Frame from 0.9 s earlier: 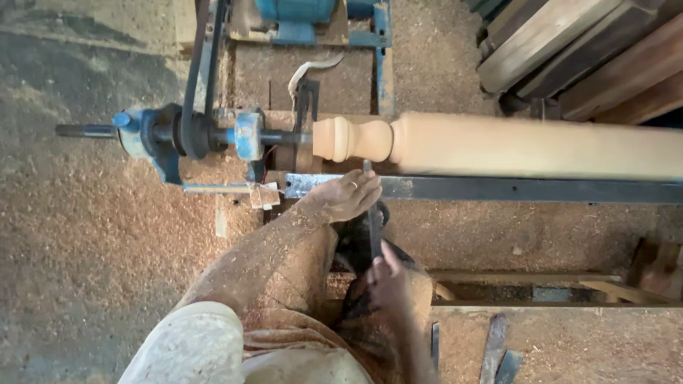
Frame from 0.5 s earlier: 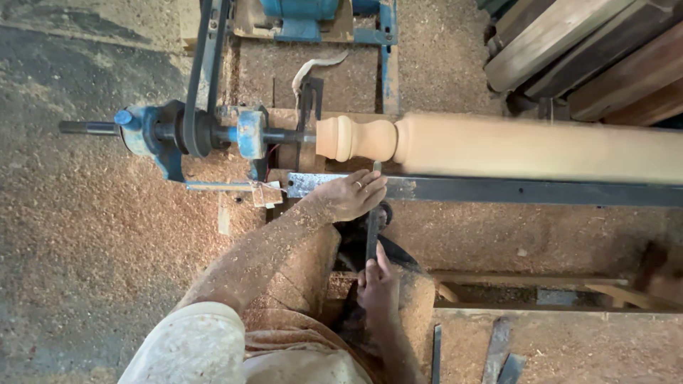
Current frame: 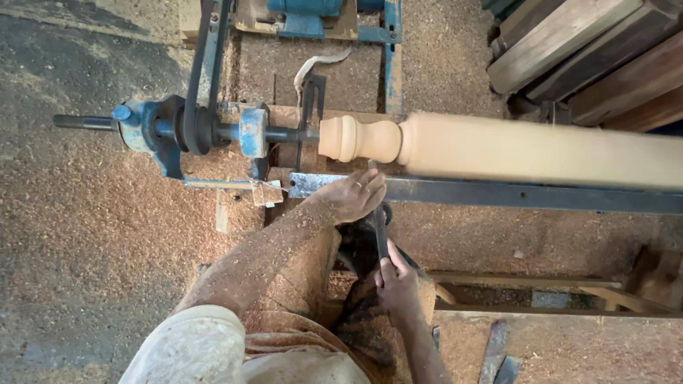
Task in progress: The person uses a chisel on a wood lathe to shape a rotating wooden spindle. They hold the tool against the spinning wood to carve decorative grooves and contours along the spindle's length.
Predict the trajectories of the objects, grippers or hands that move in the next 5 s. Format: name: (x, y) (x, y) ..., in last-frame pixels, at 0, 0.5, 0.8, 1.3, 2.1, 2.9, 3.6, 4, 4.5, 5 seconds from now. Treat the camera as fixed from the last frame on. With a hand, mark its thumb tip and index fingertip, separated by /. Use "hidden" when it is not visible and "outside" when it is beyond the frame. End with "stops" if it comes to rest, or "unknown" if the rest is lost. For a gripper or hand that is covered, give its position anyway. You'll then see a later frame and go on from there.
long dark steel turning chisel: (380, 220) (381, 218) (380, 217) (381, 215) (365, 219) (369, 216) (358, 215) stops
left hand: (375, 200)/(383, 182) (373, 199)/(382, 178) (373, 199)/(380, 177) (375, 196)/(379, 174) (365, 208)/(379, 192) (363, 202)/(376, 182) stops
right hand: (382, 261)/(383, 240) (386, 258)/(385, 237) (388, 256)/(387, 235) (391, 252)/(390, 229) (360, 257)/(366, 236) (375, 253)/(377, 231) (349, 255)/(357, 235) (364, 255)/(368, 233) (360, 251)/(365, 231) (351, 255)/(358, 236)

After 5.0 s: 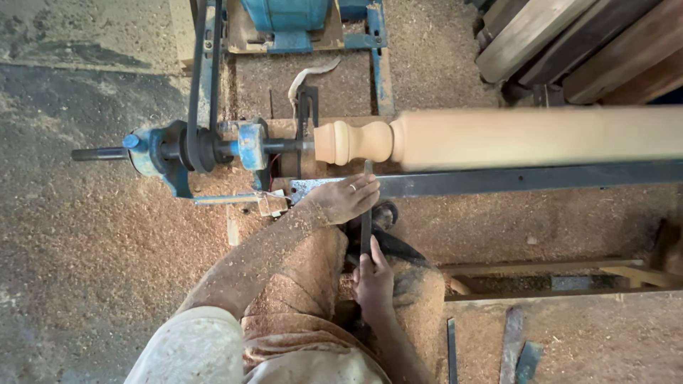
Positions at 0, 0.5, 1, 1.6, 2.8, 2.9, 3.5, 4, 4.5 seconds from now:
right hand: (361, 257)/(367, 237) (369, 254)/(373, 233) (372, 251)/(373, 228) (380, 249)/(379, 227) (379, 249)/(376, 225) (378, 249)/(375, 226) (365, 251)/(367, 230) (358, 252)/(364, 233) (349, 254)/(356, 234)

